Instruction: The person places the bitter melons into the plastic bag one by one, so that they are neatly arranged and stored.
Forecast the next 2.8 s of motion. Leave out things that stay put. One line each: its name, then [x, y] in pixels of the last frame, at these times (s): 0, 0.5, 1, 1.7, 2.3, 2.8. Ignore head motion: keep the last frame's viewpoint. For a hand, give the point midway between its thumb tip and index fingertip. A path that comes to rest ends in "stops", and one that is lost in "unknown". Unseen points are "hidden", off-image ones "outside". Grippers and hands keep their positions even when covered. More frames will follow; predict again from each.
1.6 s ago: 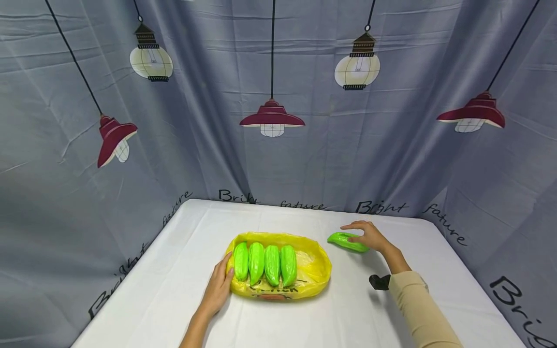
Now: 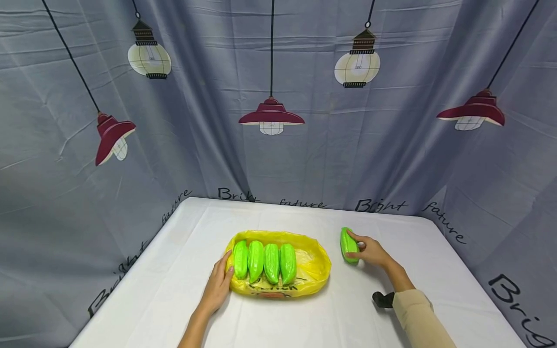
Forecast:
green bitter melon: [349, 246] [342, 242] [316, 246] [305, 260] [305, 263] [305, 264]
right hand: [352, 244] [346, 244] [320, 250] [308, 261] stops

